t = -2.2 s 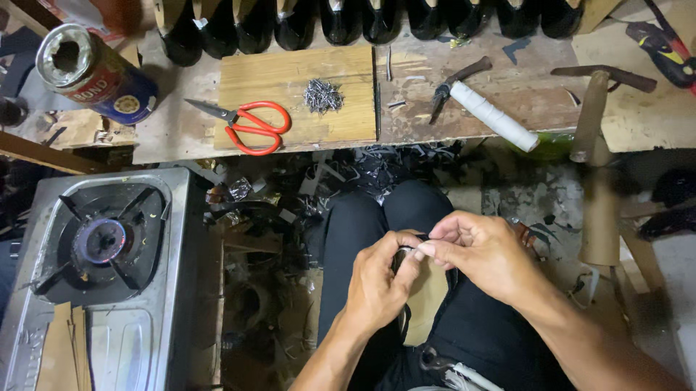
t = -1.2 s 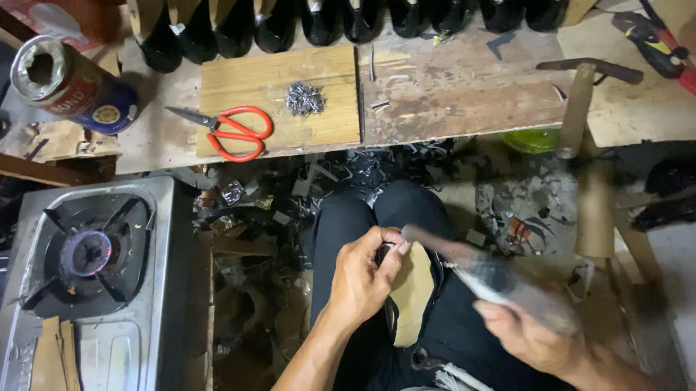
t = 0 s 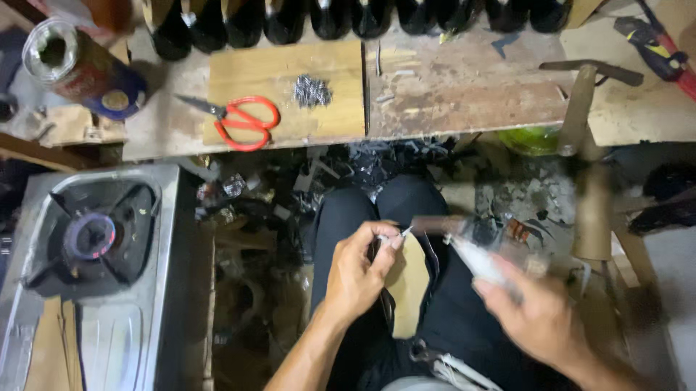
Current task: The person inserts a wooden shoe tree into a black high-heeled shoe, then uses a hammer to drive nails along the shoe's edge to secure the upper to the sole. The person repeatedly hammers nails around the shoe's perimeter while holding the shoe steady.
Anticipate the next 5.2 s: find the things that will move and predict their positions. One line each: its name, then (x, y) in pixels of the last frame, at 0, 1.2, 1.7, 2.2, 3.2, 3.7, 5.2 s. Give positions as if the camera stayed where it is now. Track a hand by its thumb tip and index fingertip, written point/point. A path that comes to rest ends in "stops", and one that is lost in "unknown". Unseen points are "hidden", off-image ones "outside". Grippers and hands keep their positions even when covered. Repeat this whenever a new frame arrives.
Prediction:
black shoe on a wooden last: (407, 282) (394, 277) (353, 245) (397, 221) (391, 309) (366, 265) (376, 275)
hammer with white-wrapped handle: (484, 266) (478, 165) (477, 116) stops
left hand: (396, 242)/(395, 234) (383, 251)/(374, 224) (322, 219)/(311, 183) (339, 214)/(360, 194) (305, 272)/(334, 264) (302, 251)/(316, 240) (307, 261)/(324, 252)
right hand: (483, 288)/(492, 257) (471, 182)/(481, 148) (445, 195)/(444, 171) (440, 271)/(450, 230) (484, 384)/(463, 342) (437, 313)/(429, 261) (410, 324)/(420, 259)

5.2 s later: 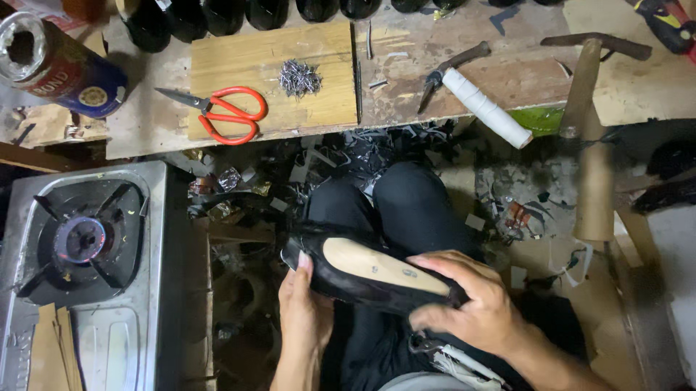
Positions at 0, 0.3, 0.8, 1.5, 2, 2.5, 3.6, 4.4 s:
black shoe on a wooden last: (372, 272) (395, 310) (396, 302) (419, 290) (425, 280) (413, 282) (413, 321) (410, 338)
left hand: (301, 258)/(319, 248) (332, 265)/(361, 271) (413, 349)/(381, 240) (431, 324)/(413, 227) (431, 301)/(414, 220) (426, 326)/(390, 229) (385, 315)/(389, 291) (360, 319)/(361, 322)
right hand: (408, 323)/(417, 255) outside/(463, 334) (403, 317)/(389, 230) (438, 315)/(417, 246) (431, 296)/(420, 240) (425, 325)/(421, 237) (463, 302)/(446, 287) (458, 309)/(449, 308)

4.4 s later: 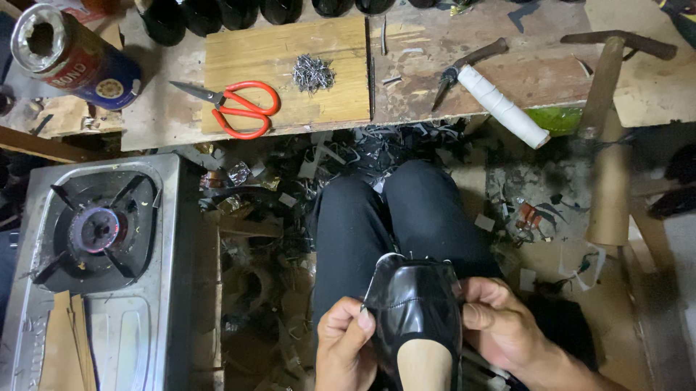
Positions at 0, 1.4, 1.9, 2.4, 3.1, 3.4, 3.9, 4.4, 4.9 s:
black shoe on a wooden last: (418, 337) (376, 264) (394, 227) (393, 231) (389, 238) (391, 236) (390, 238) (391, 237) (387, 225)
metal pincers with white-wrapped grips: (478, 369) (472, 371) (489, 274) (555, 284) (592, 280) (572, 291) (477, 263) (462, 228) (447, 217)
left hand: (368, 316)/(368, 319) (298, 227)/(369, 201) (432, 248)/(410, 215) (429, 252)/(408, 223) (429, 258)/(409, 229) (428, 256)/(408, 228) (426, 257)/(407, 230) (429, 254)/(410, 234) (423, 245)/(408, 224)
right hand: (468, 310)/(458, 308) (466, 386)/(459, 345) (516, 309)/(501, 278) (576, 302)/(574, 253) (545, 277)/(537, 221) (559, 265)/(563, 209) (464, 272)/(446, 259) (456, 233)/(468, 243) (444, 230)/(448, 231)

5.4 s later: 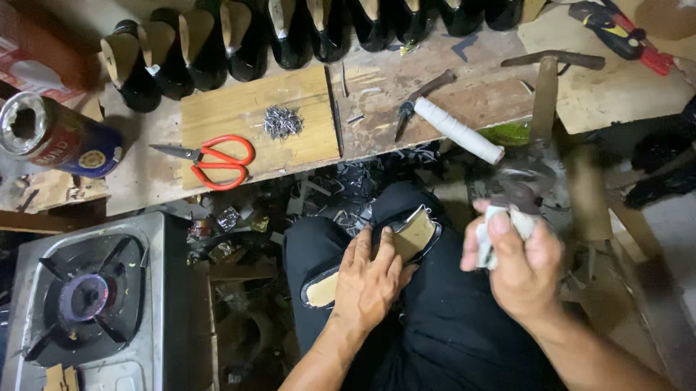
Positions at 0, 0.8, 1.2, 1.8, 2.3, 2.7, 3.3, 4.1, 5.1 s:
black shoe on a wooden last: (373, 258) (377, 259) (357, 280) (364, 224) (366, 242) (374, 257) (362, 258) (367, 257) (366, 225)
metal pincers with white-wrapped grips: (509, 212) (439, 250) (492, 246) (426, 293) (383, 311) (397, 328) (357, 309) (388, 308) (380, 277)
left hand: (412, 270)/(393, 255) (420, 269)/(399, 250) (434, 250)/(430, 222) (334, 271)/(319, 247) (340, 300)/(322, 274) (348, 329)/(341, 303) (328, 308)/(317, 280) (344, 309)/(337, 280) (341, 259)/(331, 248)
right hand: (474, 222)/(461, 225) (436, 264)/(440, 269) (484, 253)/(471, 250) (422, 301)/(424, 308) (390, 327)/(375, 315) (399, 354)/(382, 326) (354, 317)/(355, 302) (391, 323)/(379, 314) (386, 286)/(390, 274)

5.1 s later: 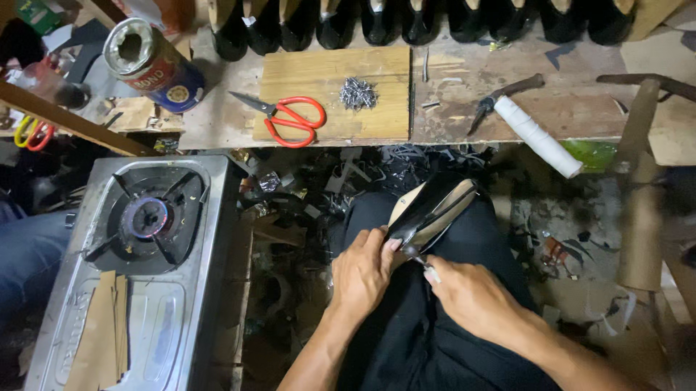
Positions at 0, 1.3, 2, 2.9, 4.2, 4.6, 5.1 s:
black shoe on a wooden last: (426, 215) (455, 277) (419, 272) (439, 298) (470, 309) (462, 308) (484, 316)
metal pincers with white-wrapped grips: (426, 268) (528, 248) (482, 356) (507, 292) (515, 277) (483, 266) (524, 278)
left hand: (395, 241)/(385, 229) (376, 267)/(370, 230) (384, 248)/(384, 236) (443, 276)/(422, 242) (481, 273)/(467, 233) (460, 261)/(459, 228) (493, 273)/(476, 237)
right hand: (431, 278)/(436, 267) (510, 270)/(502, 244) (460, 334)/(476, 314) (501, 302)/(491, 290) (523, 297)/(502, 276) (509, 292)/(485, 245) (533, 294)/(511, 264)

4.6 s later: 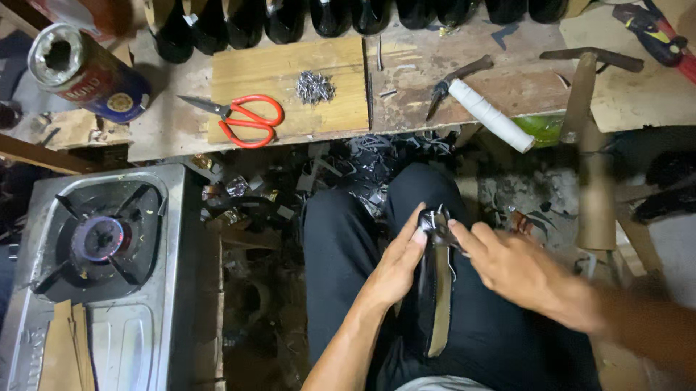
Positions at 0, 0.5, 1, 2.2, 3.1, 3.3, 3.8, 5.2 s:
black shoe on a wooden last: (435, 280) (455, 285) (439, 281) (459, 289) (455, 287) (444, 287) (456, 289) (455, 297)
metal pincers with white-wrapped grips: (451, 238) (490, 244) (461, 252) (490, 248) (478, 245) (465, 254) (477, 257) (481, 282)
left hand: (428, 235)/(426, 204) (460, 242)/(442, 210) (430, 233)/(431, 211) (462, 242)/(446, 214) (451, 239)/(444, 212) (437, 238)/(438, 216) (451, 244)/(446, 218) (454, 270)/(443, 234)
right hand: (477, 259)/(451, 218) (498, 257)/(477, 232) (465, 270)/(458, 234) (517, 270)/(485, 230) (502, 266)/(482, 228) (468, 266)/(465, 230) (493, 275)/(484, 243) (485, 298)/(482, 271)

